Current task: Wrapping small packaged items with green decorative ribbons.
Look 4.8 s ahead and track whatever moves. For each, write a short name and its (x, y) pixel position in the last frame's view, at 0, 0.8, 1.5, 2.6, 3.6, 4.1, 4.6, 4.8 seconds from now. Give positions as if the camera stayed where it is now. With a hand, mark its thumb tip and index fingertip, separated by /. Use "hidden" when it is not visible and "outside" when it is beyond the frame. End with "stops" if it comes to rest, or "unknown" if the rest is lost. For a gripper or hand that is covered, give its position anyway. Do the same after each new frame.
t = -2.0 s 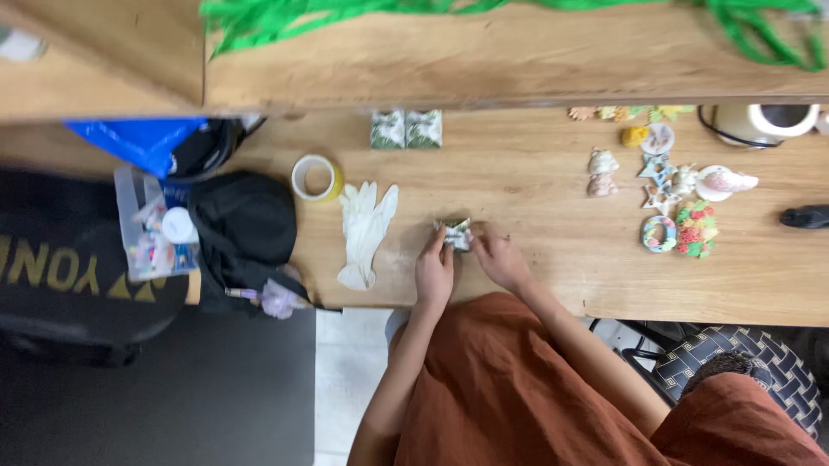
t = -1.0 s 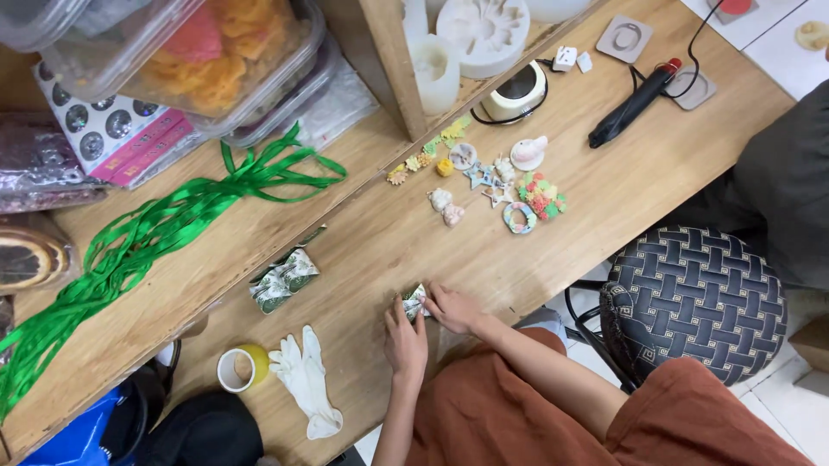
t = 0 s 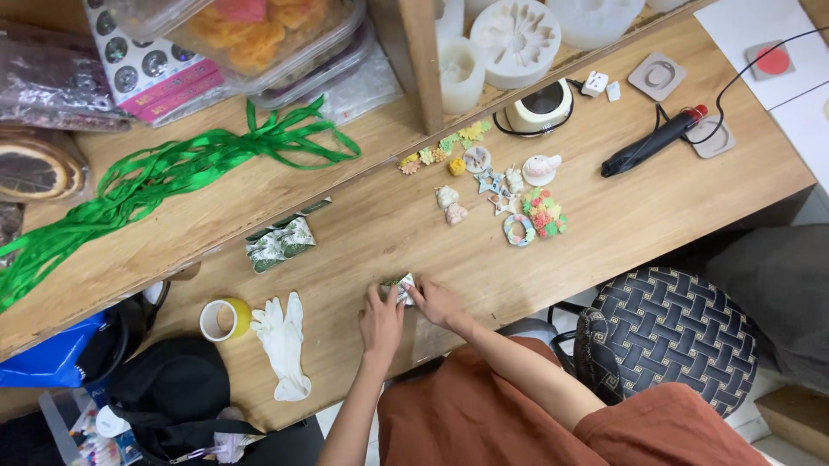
small green and white leaf-patterned gift box: (400, 291) (418, 287) hidden hidden (277, 226) stops
left hand: (402, 302)/(393, 289) (425, 281)/(426, 280) (323, 210)/(327, 192) (395, 292)/(385, 277) outside outside (80, 262)/outside (89, 256)/(24, 221)
right hand: (407, 286)/(421, 288) (460, 361)/(473, 355) (649, 461)/(646, 460) (612, 397)/(646, 401) (593, 334)/(607, 340) (661, 293)/(666, 296) (327, 346)/(323, 328) (136, 326)/(125, 308)

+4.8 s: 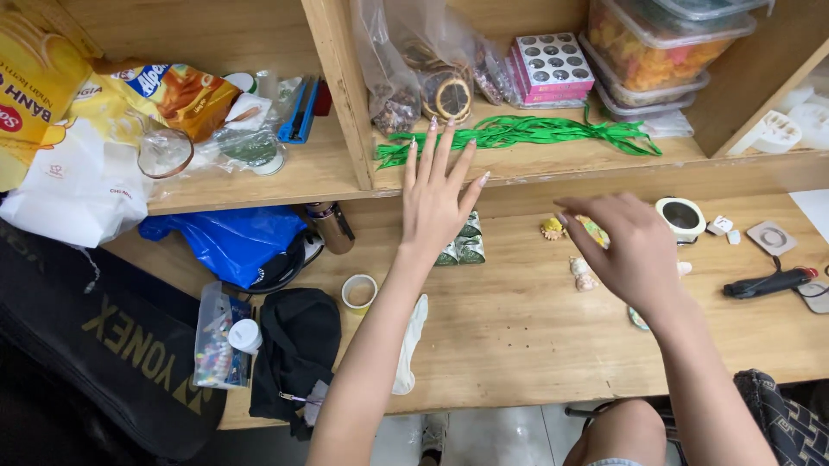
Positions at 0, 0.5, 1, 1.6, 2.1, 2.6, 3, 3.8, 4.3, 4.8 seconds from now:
single green ribbon strand: hidden hidden hidden hidden hidden hidden hidden hidden (438, 107) (457, 95)
left hand: (484, 178)/(472, 140) (486, 178)/(439, 140) (461, 253)/(426, 245) (477, 273)/(453, 262) (481, 278)/(462, 264) (449, 206)/(417, 176) (442, 168)/(399, 142) (450, 171)/(398, 139) (456, 181)/(388, 124) (459, 182)/(438, 118)
right hand: (563, 219)/(564, 205) (468, 140)/(463, 125) (423, 142)/(414, 130) (417, 140)/(413, 120) (416, 123)/(416, 115) (418, 124)/(418, 106) (420, 124)/(413, 112) (418, 133)/(413, 119) (434, 110)/(437, 102) (461, 98)/(459, 98)

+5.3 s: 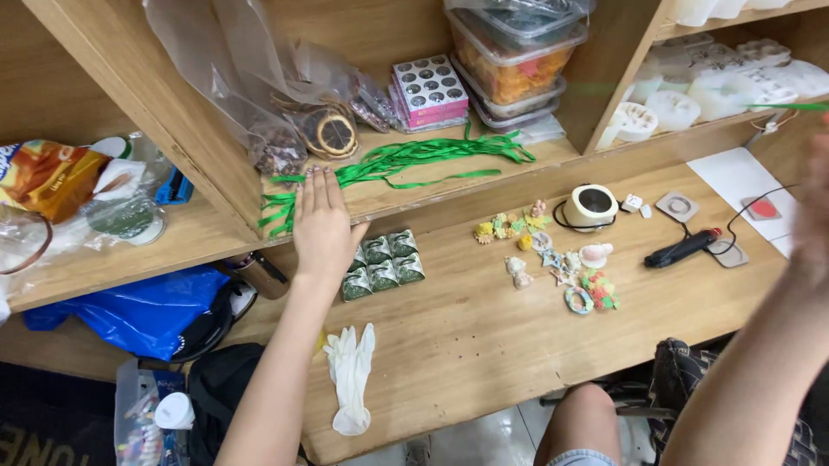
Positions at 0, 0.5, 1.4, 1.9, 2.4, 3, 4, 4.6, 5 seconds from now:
small green and white leaf-patterned gift box: (408, 268) (408, 268) (408, 268) (420, 281) (412, 360) (427, 378) (417, 367) (418, 377) (418, 374)
single green ribbon strand: (784, 106) (626, 269) (573, 354) (551, 390) (470, 405) (441, 378) (427, 369) (439, 376) (430, 372)
left hand: (367, 221)/(325, 169) (366, 216)/(330, 163) (389, 296)/(393, 268) (416, 290)/(416, 286) (411, 367)/(406, 369) (420, 381)/(417, 380) (413, 382)/(411, 371) (405, 394)/(400, 379) (411, 385)/(409, 365)
right hand: (776, 146)/(767, 145) (647, 280)/(644, 271) (583, 335)/(581, 343) (561, 395)/(566, 407) (469, 406)/(468, 403) (448, 380)/(447, 377) (426, 373)/(423, 367) (438, 377)/(433, 371) (428, 375)/(425, 368)

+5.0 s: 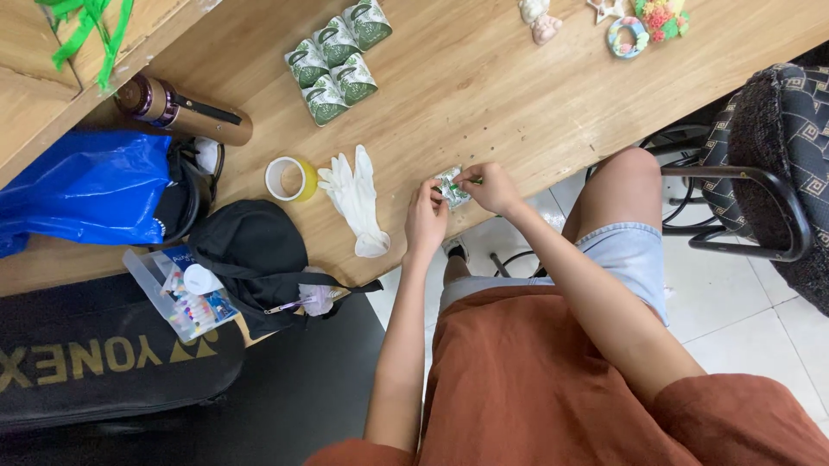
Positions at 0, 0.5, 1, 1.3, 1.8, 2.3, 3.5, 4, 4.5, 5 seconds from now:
single green ribbon strand: (464, 183) (463, 186) (464, 184) (455, 188) (465, 188) (468, 180) (462, 178) (461, 186) (454, 197) (450, 190)
left hand: (445, 203)/(438, 183) (447, 201)/(441, 191) (447, 198)/(443, 196) (427, 196)/(429, 193) (397, 185)/(402, 185) (462, 189)/(462, 175) (457, 192)/(458, 182) (449, 186)/(452, 178) (444, 202)/(449, 183) (440, 191)/(438, 167)
right hand: (462, 186)/(457, 180) (459, 192)/(455, 182) (461, 190)/(456, 175) (484, 187)/(481, 180) (518, 185)/(511, 177) (492, 177)/(498, 168) (462, 170)/(466, 178) (478, 180)/(477, 179) (465, 164)/(450, 164) (459, 186)/(455, 176)

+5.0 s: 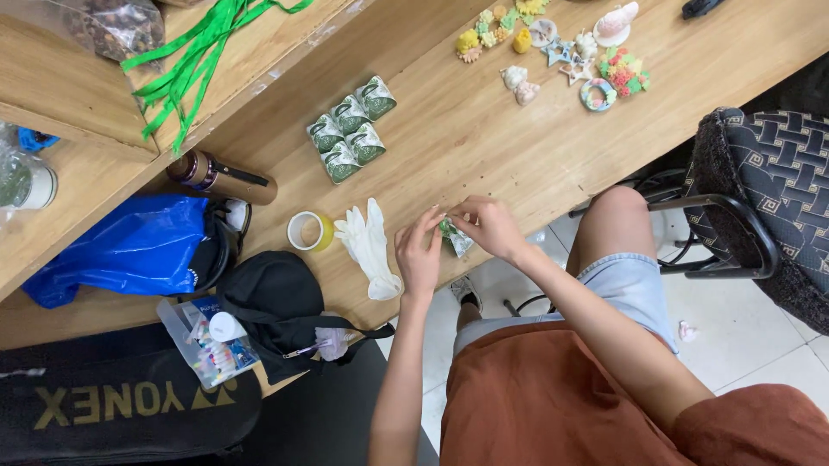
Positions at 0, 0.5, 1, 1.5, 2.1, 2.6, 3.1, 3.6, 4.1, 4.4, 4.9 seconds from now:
left hand: (438, 227)/(434, 205) (411, 246)/(403, 235) (396, 271)/(371, 265) (445, 250)/(437, 236) (429, 235)/(433, 234) (436, 238)/(437, 230) (435, 235)/(430, 232) (432, 235)/(432, 226) stops
right hand: (454, 222)/(451, 213) (482, 212)/(485, 211) (508, 225)/(511, 206) (461, 233)/(461, 210) (454, 235)/(455, 234) (456, 230)/(452, 226) (455, 230)/(448, 226) (448, 228)/(444, 226) (448, 226)/(446, 222) (446, 226)/(443, 221) (445, 214)/(441, 213)

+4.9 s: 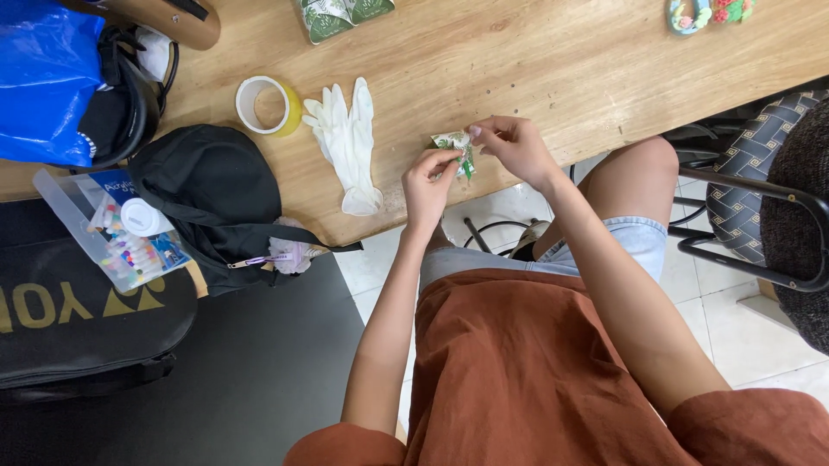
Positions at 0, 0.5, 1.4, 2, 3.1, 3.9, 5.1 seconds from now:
left hand: (456, 160)/(458, 151) (461, 167)/(464, 158) (454, 167)/(454, 159) (457, 165)/(455, 158) (448, 159)/(449, 150) (440, 166)/(442, 158) (448, 167)/(447, 153)
right hand: (475, 136)/(469, 133) (470, 155)/(465, 150) (472, 158)/(475, 151) (468, 156)/(473, 150) (462, 159)/(470, 151) (473, 175)/(480, 170) (464, 181)/(459, 159)

